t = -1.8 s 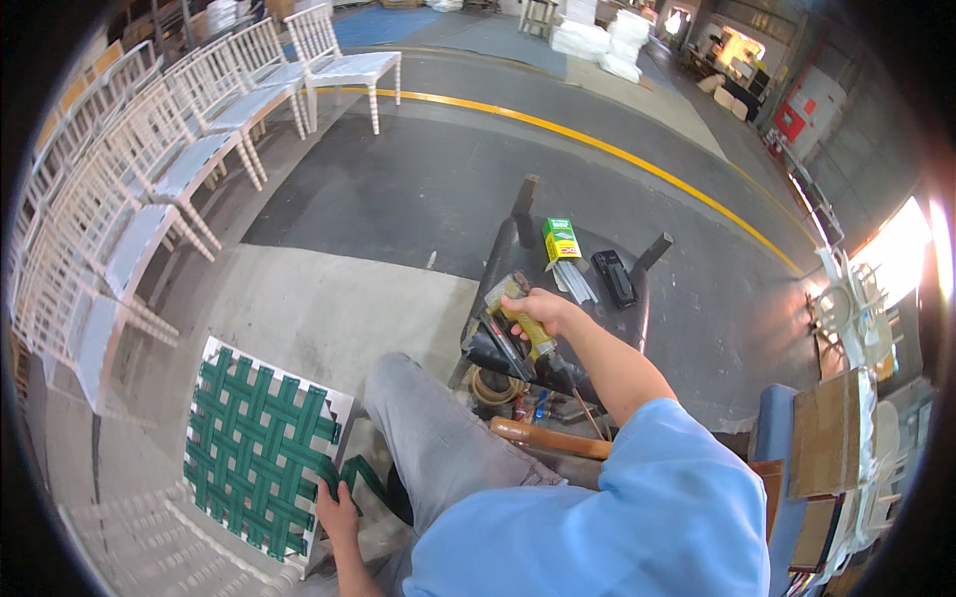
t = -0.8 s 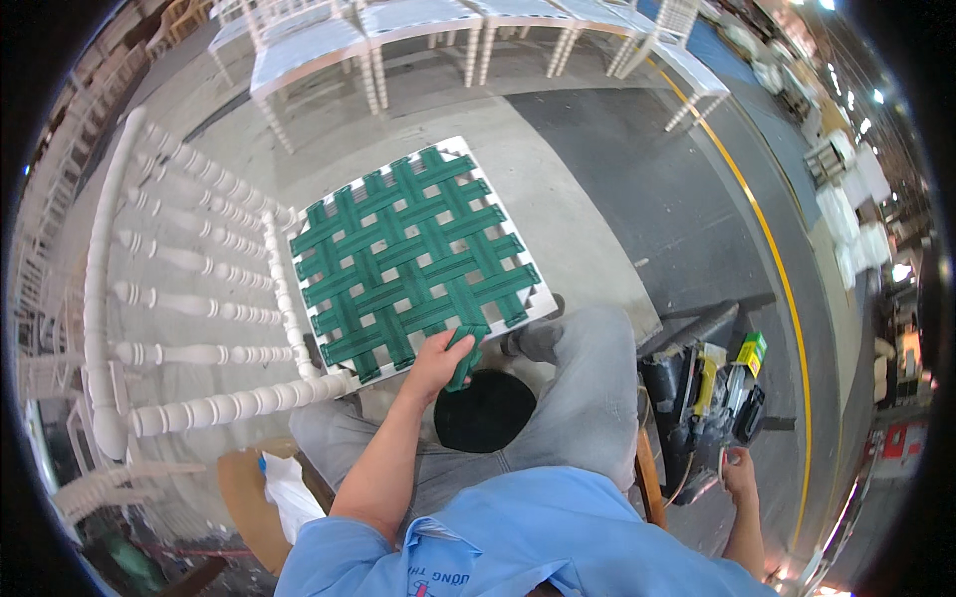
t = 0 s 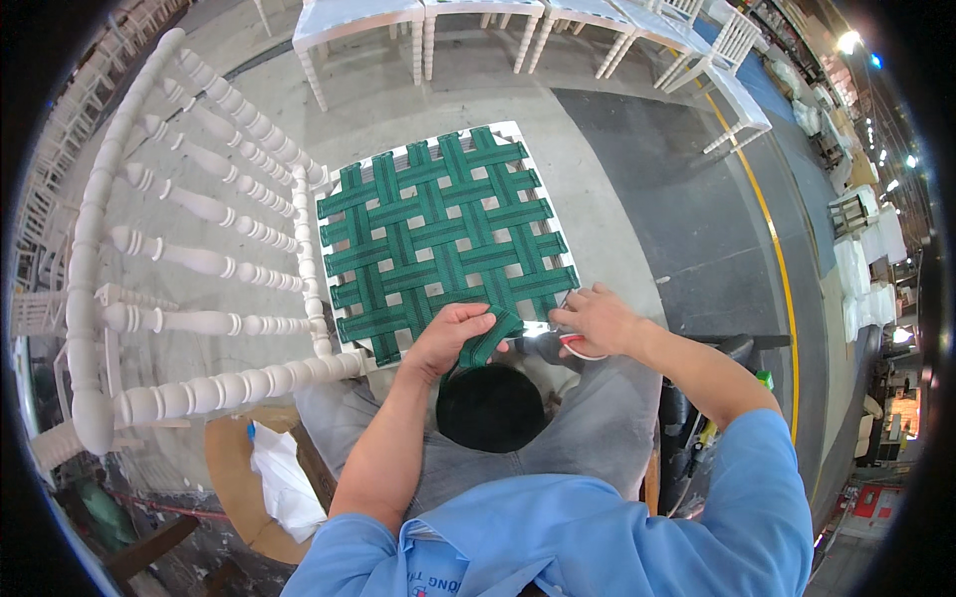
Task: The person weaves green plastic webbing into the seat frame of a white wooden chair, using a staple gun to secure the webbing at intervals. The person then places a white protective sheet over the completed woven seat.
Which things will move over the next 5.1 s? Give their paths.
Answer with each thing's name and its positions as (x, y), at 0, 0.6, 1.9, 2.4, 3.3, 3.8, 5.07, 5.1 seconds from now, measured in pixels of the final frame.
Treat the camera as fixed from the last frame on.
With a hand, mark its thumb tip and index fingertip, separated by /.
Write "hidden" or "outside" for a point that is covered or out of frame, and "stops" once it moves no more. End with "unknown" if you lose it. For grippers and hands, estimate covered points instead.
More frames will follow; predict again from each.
white wooden chair with green woven seat: (381, 254) (381, 254) (392, 235) (370, 248) (376, 244) (375, 227) stops
red-handled scissors: (563, 339) (554, 333) hidden hidden (713, 465) stops
green webbing strap: (481, 346) (473, 348) (451, 385) (411, 377) (450, 402) (458, 389) (497, 294) (493, 293)
left hand: (493, 314)/(507, 319) (488, 318)/(502, 323) (451, 361)/(452, 355) (394, 353)/(391, 343) (436, 385)/(440, 375) (389, 331)/(396, 312) (427, 241)/(423, 245) (424, 233)/(421, 238)
right hand: (564, 352)/(558, 320) (552, 341)/(540, 319) (720, 407)/(732, 396) (545, 257)/(555, 259) (531, 310)/(552, 292) (502, 450)/(497, 449) (427, 269)/(414, 273) (426, 261)/(414, 265)

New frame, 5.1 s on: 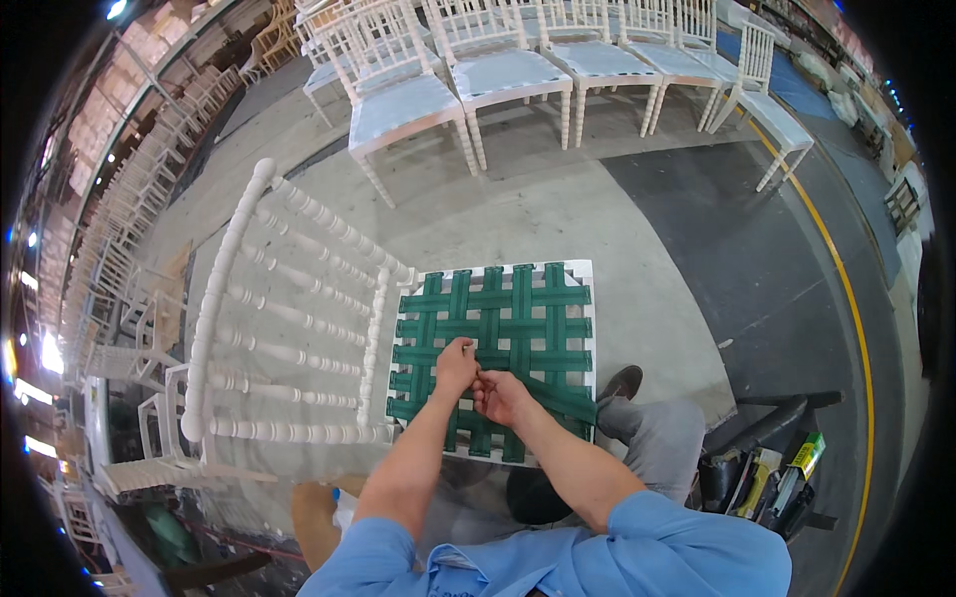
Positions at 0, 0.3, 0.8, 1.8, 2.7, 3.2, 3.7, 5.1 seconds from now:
green webbing strap: (538, 393) (535, 395) (546, 392) (527, 411) (486, 396) (506, 402) (501, 398) (493, 366)
left hand: (476, 344)/(475, 347) (466, 348)/(465, 364) (480, 339)/(478, 350) (447, 380)/(458, 389) (450, 366)/(453, 364) (462, 368)/(463, 364) (476, 371)/(465, 343) (442, 326)/(434, 314)
right hand: (478, 370)/(468, 373) (473, 352)/(469, 360) (483, 348)/(473, 356) (562, 391)/(569, 384) (491, 386)/(479, 354) (479, 365)/(479, 354) (478, 358)/(471, 351) (435, 297)/(436, 294)

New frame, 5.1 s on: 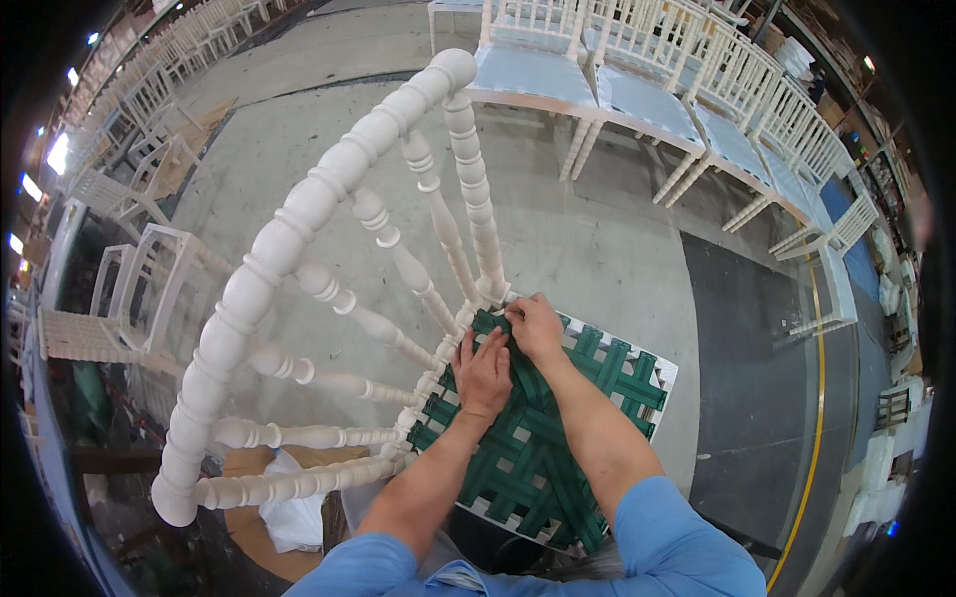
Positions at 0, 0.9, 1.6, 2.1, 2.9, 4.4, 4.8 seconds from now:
yellow pneumatic staple gun: hidden hidden (695, 595) (731, 547) (530, 328) stops
green webbing strap: (538, 418) (544, 435) (542, 449) (559, 455) stops
left hand: (506, 352)/(501, 333) (505, 349)/(494, 319) (514, 341)/(502, 307) (524, 351)/(509, 314) (521, 353)/(506, 316) (508, 355)/(511, 339) (506, 353)/(508, 338)
right hand: (508, 313)/(509, 309) (575, 331)/(570, 323) (676, 589)/(684, 589) (730, 528)/(739, 518) (510, 305)/(520, 309) (509, 318)/(521, 324) (513, 316)/(525, 318)

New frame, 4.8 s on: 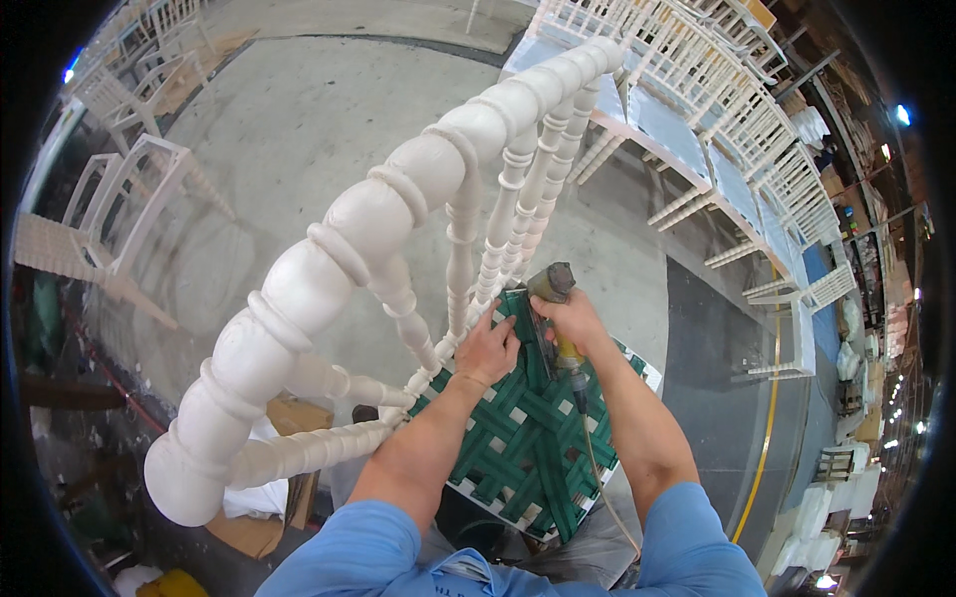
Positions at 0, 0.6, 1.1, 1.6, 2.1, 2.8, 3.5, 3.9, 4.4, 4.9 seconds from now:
white wooden chair with green woven seat: (485, 391) (485, 391) (485, 391) (511, 337) (506, 344) (485, 338) (485, 338) (492, 342) (491, 332) (476, 321)
yellow pneumatic staple gun: (557, 318) (689, 449) outside (640, 594) outside stops
green webbing strap: (545, 440) (539, 440) (533, 409) (533, 409) (533, 409) (517, 443) (519, 446) (523, 466) (519, 481) (506, 449)
left hand: (512, 334)/(514, 319) (508, 324)/(512, 311) (495, 349)/(496, 348) (498, 458)/(496, 460) (483, 424)/(477, 422) (532, 482)/(523, 484) (485, 498)/(482, 484) (477, 403)/(450, 416) (473, 407)/(452, 412) (469, 405)/(444, 405)
right hand: (531, 298)/(539, 303) (677, 424)/(677, 417) (671, 590)/(664, 591) (649, 582)/(652, 588) (676, 555)/(683, 549) (592, 504)/(593, 490) (517, 410)/(507, 426) (518, 488)/(510, 500) (516, 521)/(510, 533) (503, 494)/(502, 496)

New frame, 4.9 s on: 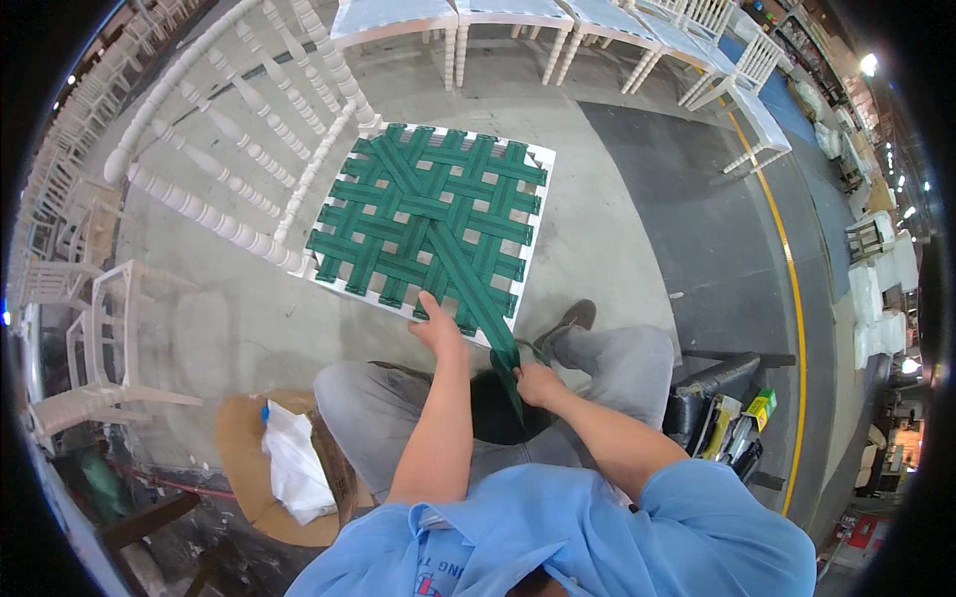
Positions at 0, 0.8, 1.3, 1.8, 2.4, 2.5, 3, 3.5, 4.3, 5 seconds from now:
yellow pneumatic staple gun: (719, 427) (719, 427) (722, 427) (720, 382) (539, 327) (537, 327) (532, 329) (564, 324) (542, 324) (532, 329)
green webbing strap: (490, 321) (516, 340) (484, 325) (492, 319) (505, 314) (503, 315) (501, 312) (503, 318) (474, 325) (469, 327)
left hand: (422, 288)/(413, 307) (522, 349)/(498, 367) (505, 346)/(484, 360) (510, 349)/(496, 362) (524, 349)/(511, 359) (523, 349)/(510, 358) (523, 349)/(510, 354) (527, 351)/(517, 362) (482, 277)/(496, 289) (479, 274)/(495, 287)
right hand: (516, 369)/(519, 373) (539, 346)/(540, 337) (711, 427)/(720, 422) (705, 371)/(708, 352) (511, 315)/(521, 309) (509, 316)/(518, 310) (500, 324)/(513, 315) (537, 314)/(541, 313) (508, 317)/(523, 319) (497, 327)/(511, 324)

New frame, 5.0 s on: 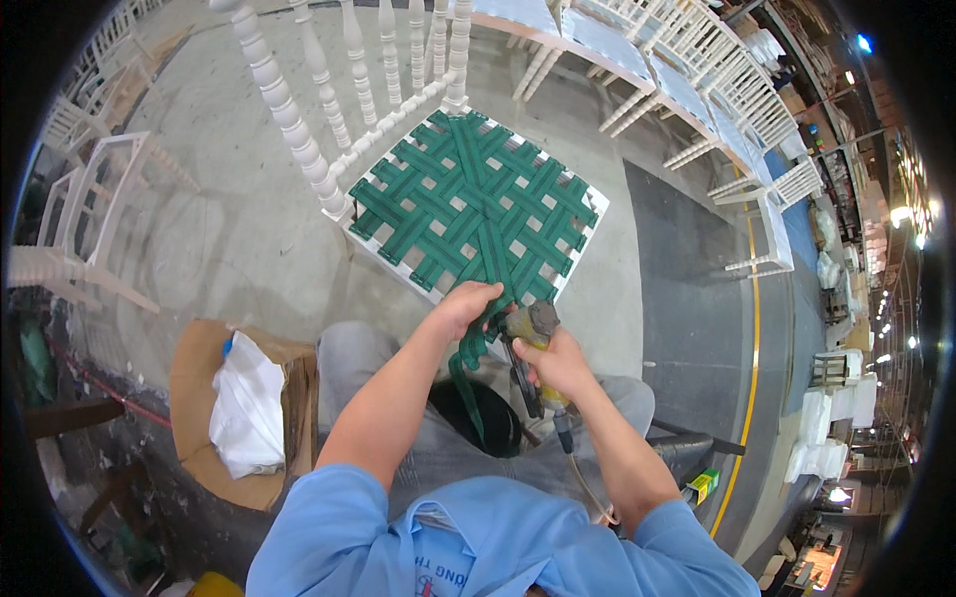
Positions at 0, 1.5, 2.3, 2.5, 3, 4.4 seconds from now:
yellow pneumatic staple gun: (539, 352) (648, 486) hidden hidden hidden hidden
red-handled scissors: hidden (631, 541) (590, 361) (560, 336) (550, 331) hidden
green webbing strap: (478, 331) (482, 347) (482, 331) (481, 334) (479, 335) (522, 401)
left hand: (505, 284)/(514, 301) (494, 326)/(484, 317) (508, 295)/(514, 301) (511, 299)/(518, 310) (512, 299)/(519, 305) (539, 362)/(538, 361)
right hand: (514, 341)/(523, 341) (620, 538)/(626, 536) (581, 375)/(590, 341) (560, 350)/(556, 322) (549, 341)/(542, 322) (677, 447)/(686, 446)

